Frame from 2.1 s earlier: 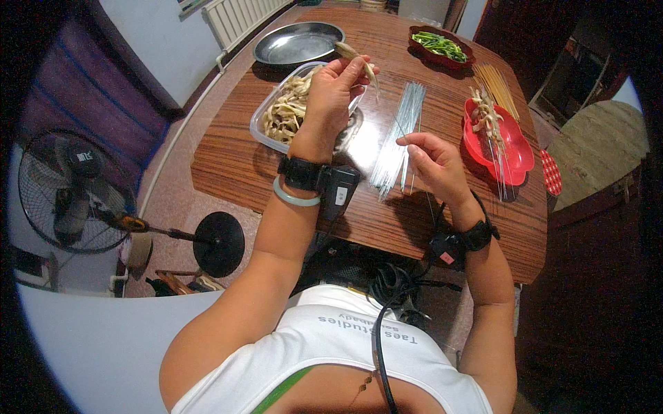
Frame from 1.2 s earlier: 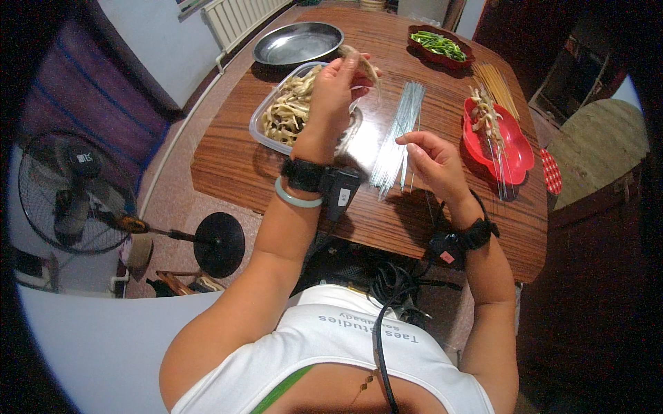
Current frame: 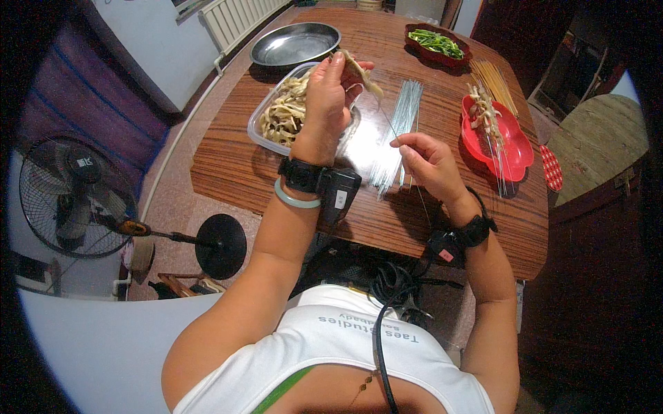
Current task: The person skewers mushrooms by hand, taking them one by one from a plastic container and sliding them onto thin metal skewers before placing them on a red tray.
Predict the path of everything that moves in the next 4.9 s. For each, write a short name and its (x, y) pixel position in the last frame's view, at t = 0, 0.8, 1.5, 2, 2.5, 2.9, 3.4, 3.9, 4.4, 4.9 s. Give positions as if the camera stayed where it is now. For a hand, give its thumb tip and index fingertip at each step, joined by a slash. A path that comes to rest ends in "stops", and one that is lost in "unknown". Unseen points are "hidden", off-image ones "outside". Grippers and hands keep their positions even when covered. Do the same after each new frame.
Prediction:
long thick oyster mushroom strip: (362, 73) (375, 77) (389, 92) (395, 99) (406, 93) (403, 97) (401, 97) (407, 91) (403, 93) (374, 116)
thin metal skewer: (397, 140) (402, 136) (404, 135) (406, 135) (412, 131) (411, 132) (410, 132) (413, 129) (411, 132) (391, 142)
short pale oyster mushroom strip: hidden hidden hidden hidden hidden hidden (310, 75) (357, 52) (347, 55) (317, 54)
left hand: (336, 52)/(349, 57) (364, 60)/(371, 65) (383, 72)/(384, 76) (393, 83)/(392, 85) (297, 61)/(303, 62) (300, 75)/(297, 74) (302, 83)/(303, 72) (365, 64)/(369, 55) (342, 50)/(363, 52) (306, 45)/(329, 47)
right hand: (403, 151)/(393, 147) (408, 144)/(399, 140) (407, 148)/(397, 142) (408, 145)/(399, 142) (416, 137)/(408, 134) (413, 140)/(406, 137) (412, 141)/(404, 138) (416, 138)/(407, 135) (414, 140)/(405, 136) (404, 161)/(393, 159)

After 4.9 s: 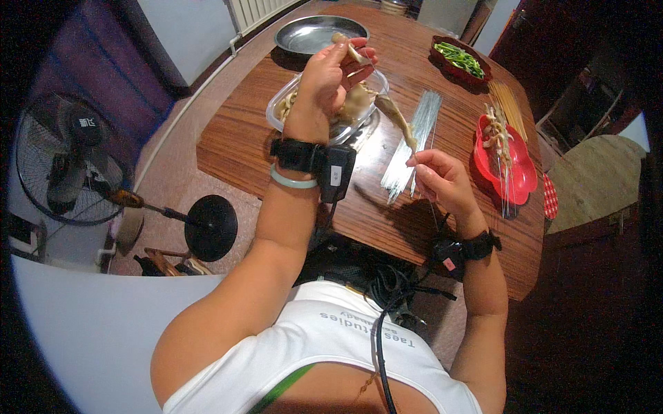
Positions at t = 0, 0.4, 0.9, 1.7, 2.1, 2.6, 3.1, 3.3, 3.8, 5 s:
short pale oyster mushroom strip: (350, 49) (352, 54) (355, 53) (367, 53) (372, 53) (382, 56) (384, 62) (381, 62) (395, 69) (395, 68)
left hand: (342, 38)/(363, 44) (339, 36)/(362, 45) (346, 36)/(368, 48) (361, 47)/(381, 52) (367, 48)/(385, 56) (379, 54)/(393, 63) (380, 53)/(396, 62) (377, 53)/(393, 62) (391, 62)/(405, 72) (399, 64)/(407, 79)

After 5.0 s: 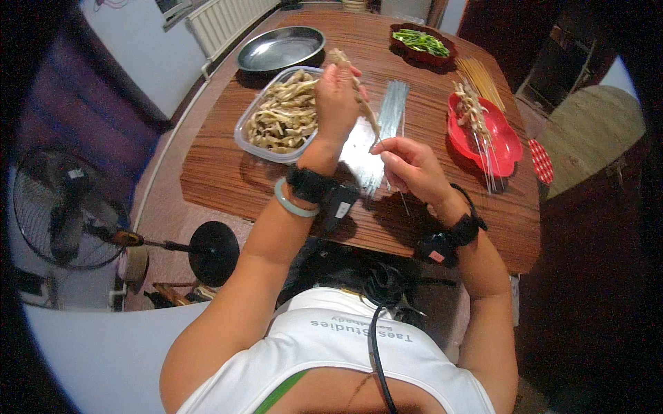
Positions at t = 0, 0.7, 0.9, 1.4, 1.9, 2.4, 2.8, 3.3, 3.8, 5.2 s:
long thick oyster mushroom strip: (367, 112) (388, 96) (382, 92) (373, 76) (481, 79) (477, 114) hidden hidden hidden hidden
thin metal skewer: (378, 139) (394, 122) (391, 122) (389, 112) (488, 113) (489, 140) hidden hidden hidden hidden
short pale oyster mushroom strip: (343, 66) (376, 49) (371, 50) (355, 37) (466, 44) (465, 87) hidden hidden hidden hidden
thin metal skewer: hidden hidden hidden hidden hidden hidden hidden hidden (391, 143) (407, 124)
slender curved oyster mushroom strip: hidden hidden hidden hidden hidden hidden hidden hidden (274, 102) (282, 51)
left hand: (346, 62)/(358, 74) (384, 77)/(394, 92) (387, 83)/(394, 84) (373, 68)/(380, 70) (359, 72)/(366, 67) unknown
right hand: (385, 154)/(375, 154) (396, 139)/(388, 137) (395, 141)/(385, 139) (399, 145)/(395, 137) (492, 123)/(489, 118) (496, 150)/(498, 145) (546, 294)/(530, 295) (537, 393)/(529, 400) (385, 139)/(402, 138) (409, 130)/(402, 126)

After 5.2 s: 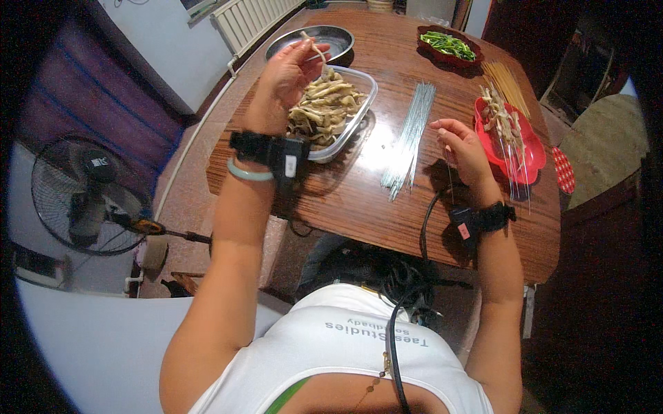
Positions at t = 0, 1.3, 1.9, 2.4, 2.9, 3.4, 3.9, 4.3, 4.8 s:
thin metal skewer: (437, 127) (407, 142) (405, 141) (405, 142) (406, 142) (405, 142) (408, 139) stops
slender curved oyster mushroom strip: (316, 49) (353, 60) (352, 59) (353, 60) (353, 60) (358, 62) (369, 63) (372, 62) (381, 65)
left hand: (305, 40)/(314, 41) (337, 49)/(346, 42) (337, 48)/(348, 43) (338, 48)/(347, 43) (339, 47)/(350, 42) (345, 50)/(355, 44) (356, 50)/(367, 47) (362, 50)/(374, 48) (377, 56)/(389, 56)
right hand: (439, 134)/(432, 129) (416, 156)/(403, 149) (416, 154)/(403, 149) (417, 156)/(403, 150) (417, 156)/(403, 151) (416, 158)/(402, 151) (417, 153)/(404, 146) stops

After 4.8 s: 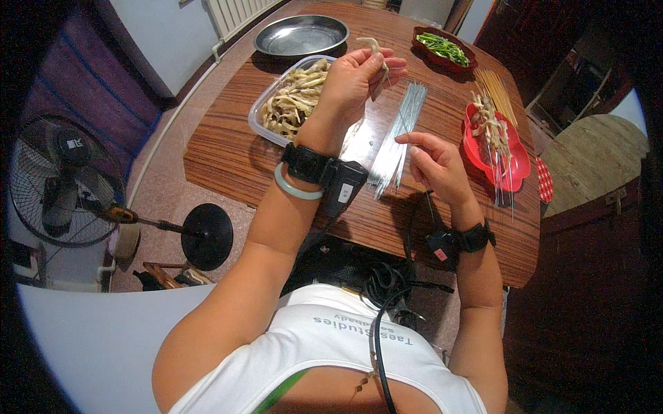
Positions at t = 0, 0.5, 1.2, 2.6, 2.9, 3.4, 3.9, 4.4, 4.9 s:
thin metal skewer: (404, 136) (411, 129) (419, 124) (415, 125) (417, 123) (413, 127) stops
slender curved oyster mushroom strip: (381, 60) (368, 57) (396, 70) (410, 98) (413, 93) (408, 97) stops
dark-capped oyster mushroom piece: hidden hidden hidden hidden hidden hidden hidden (288, 75) (300, 64)
left hand: (379, 51)/(390, 53) (362, 44)/(376, 48) (393, 60)/(402, 68) (410, 75)/(418, 87) (347, 38)/(353, 35) (289, 90)/(290, 85) (296, 97)/(297, 92) (288, 87)/(292, 76) (293, 69)/(301, 65)
right hand: (412, 152)/(399, 143) (415, 145)/(408, 131) (423, 140)/(418, 126) (416, 138)/(409, 128) (419, 134)/(412, 125) (415, 137)/(407, 131) stops

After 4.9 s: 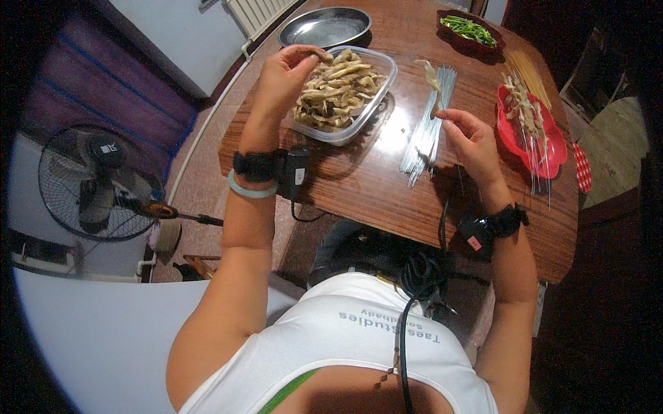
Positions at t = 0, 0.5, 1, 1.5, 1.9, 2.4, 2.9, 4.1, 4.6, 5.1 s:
thin metal skewer: (442, 114) (437, 117) (427, 120) (430, 119) (429, 119) (428, 118) (431, 117) (429, 120) (436, 115) (439, 113)
slender curved oyster mushroom strip: (433, 82) (425, 82) (410, 97) (413, 98) (413, 98) (413, 94) (416, 94) (413, 94) (422, 87) (426, 78)
dark-capped oyster mushroom piece: (322, 56) (366, 37) (352, 36) (347, 31) (350, 30) (363, 31) (373, 35) (381, 44) (398, 38) (406, 30)
left hand: (316, 61)/(323, 56) (353, 33)/(374, 31) (340, 29)/(359, 24) (336, 26)/(354, 20) (340, 24)/(360, 20) (355, 25)/(375, 22) (364, 28)/(386, 29) (371, 33)/(395, 40) (387, 32)/(411, 40) (415, 43)/(428, 52)
right hand: (446, 124)/(438, 117) (444, 131)/(433, 120) (439, 136)/(428, 130) (442, 134)/(430, 131) (440, 134)/(428, 129) (438, 135)/(427, 130) (439, 133)/(427, 126) (437, 136)/(426, 129) (440, 131)/(429, 124) (442, 126)/(432, 120)

